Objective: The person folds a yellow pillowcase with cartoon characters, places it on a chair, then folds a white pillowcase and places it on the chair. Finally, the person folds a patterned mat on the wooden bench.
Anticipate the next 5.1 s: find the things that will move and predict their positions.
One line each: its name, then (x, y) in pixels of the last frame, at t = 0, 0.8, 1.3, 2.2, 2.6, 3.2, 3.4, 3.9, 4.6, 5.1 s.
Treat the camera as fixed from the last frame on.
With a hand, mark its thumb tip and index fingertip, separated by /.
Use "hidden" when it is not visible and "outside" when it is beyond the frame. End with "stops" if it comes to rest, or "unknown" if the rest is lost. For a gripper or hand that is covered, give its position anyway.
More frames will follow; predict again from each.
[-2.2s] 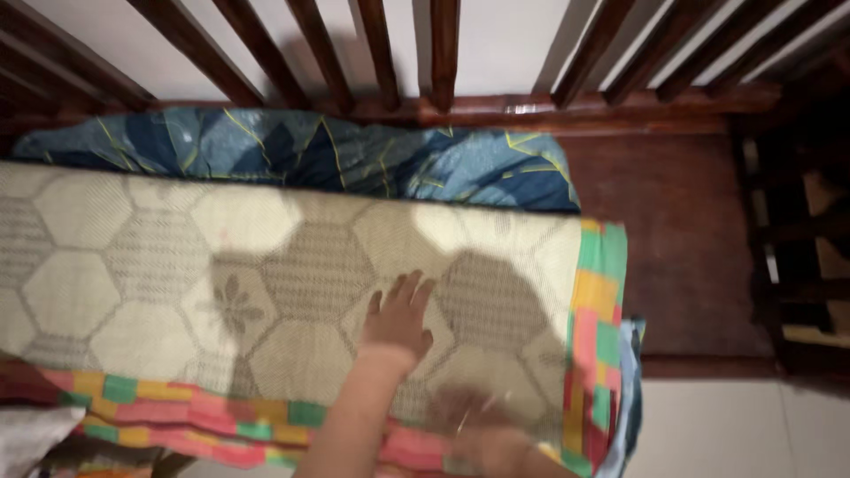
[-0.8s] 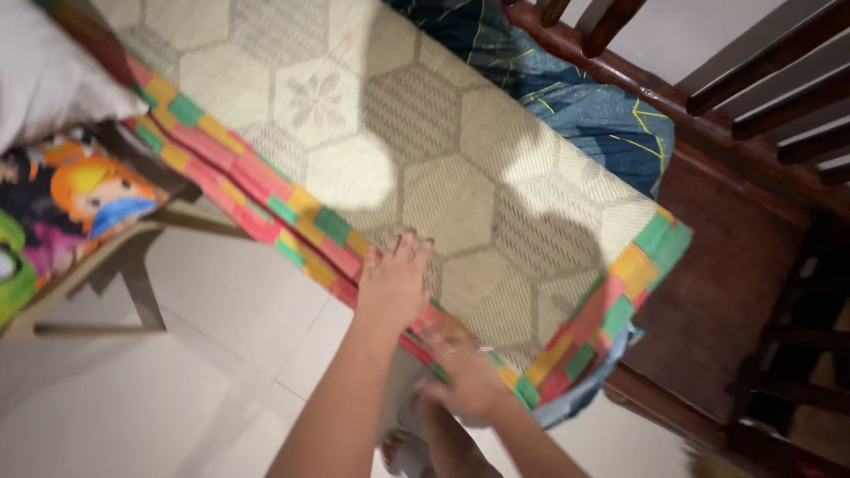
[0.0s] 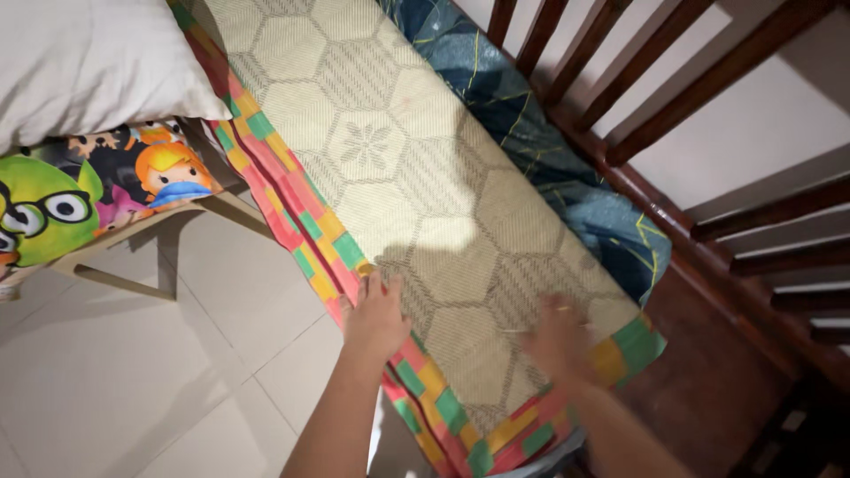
beige hexagon-patterned mat: (392, 199) (382, 175) (347, 161) (364, 67) (356, 123) (382, 120) (372, 104) (336, 92) (369, 221) (289, 315)
left hand: (409, 318)/(396, 270) (358, 296)/(310, 284) (354, 286)/(334, 303) (465, 215)/(445, 226) (418, 203)/(394, 159) (400, 142)/(386, 78) (398, 153)/(405, 65) (411, 125)/(446, 115) (401, 256)/(432, 247) (250, 406)/(256, 396)
right hand: (524, 336)/(546, 297) (464, 297)/(462, 268) (420, 327)/(432, 272) (479, 275)/(502, 249) (582, 181)/(592, 156) (533, 204)/(562, 190) (525, 207)/(542, 190) (504, 265)/(527, 209) (512, 434)/(528, 341) outside/(305, 410)

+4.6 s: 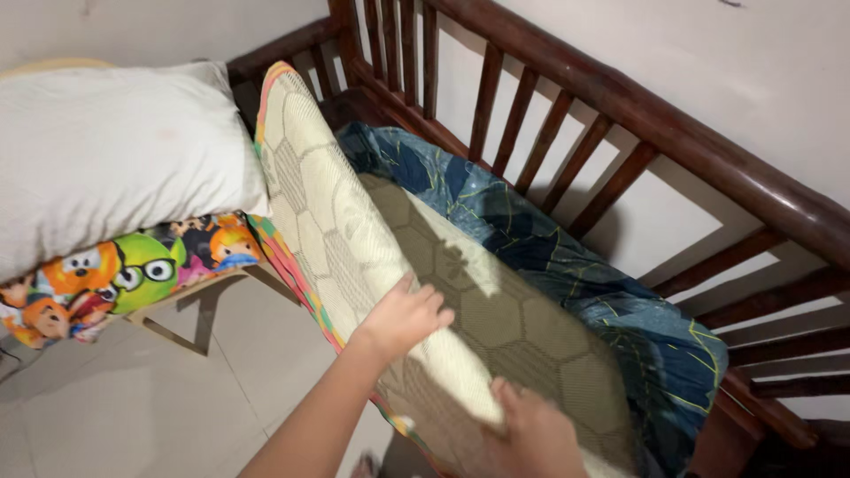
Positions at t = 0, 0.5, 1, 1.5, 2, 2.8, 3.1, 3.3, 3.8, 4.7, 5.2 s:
beige hexagon-patterned mat: (405, 305) (359, 358) (344, 389) (362, 363) (359, 339) (367, 370) (365, 388) (367, 399) (394, 420) (381, 439) (371, 440)
left hand: (422, 324)/(438, 319) (338, 412)/(342, 407) outside/(307, 455) (314, 419)/(296, 371) (312, 417)/(283, 382) (300, 412)/(295, 379) (322, 446)/(321, 409) outside/(326, 439) outside/(311, 459) outside/(299, 457) outside/(310, 454)
right hand: (487, 433)/(497, 377) outside/(369, 414) outside (392, 438)/(406, 397) (452, 322)/(464, 296) (395, 463)/(389, 433) (427, 420)/(423, 405) (468, 404)/(470, 382) (433, 460)/(439, 432) outside outside

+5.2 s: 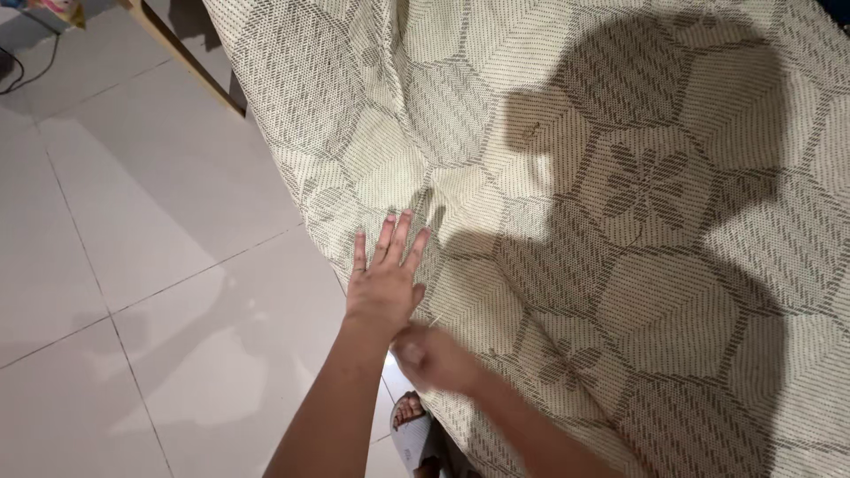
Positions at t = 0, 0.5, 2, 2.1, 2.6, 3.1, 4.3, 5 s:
beige hexagon-patterned mat: (545, 219) (556, 218) (718, 157) (718, 157) (766, 111) (797, 151) (584, 146) (550, 106)
mattress in blue patterned sheet: (834, 13) (834, 13) outside outside hidden hidden outside outside
left hand: (421, 288)/(425, 228) (454, 274)/(462, 218) (824, 333)/outside (845, 336)/outside outside outside (638, 77)/(662, 24) (438, 38)/(422, 20)
right hand: (403, 356)/(397, 350) (499, 342)/(498, 311) (842, 395)/(835, 415) (847, 399)/(804, 409) (838, 476)/outside outside (650, 111)/(711, 88) (642, 109)/(696, 85)

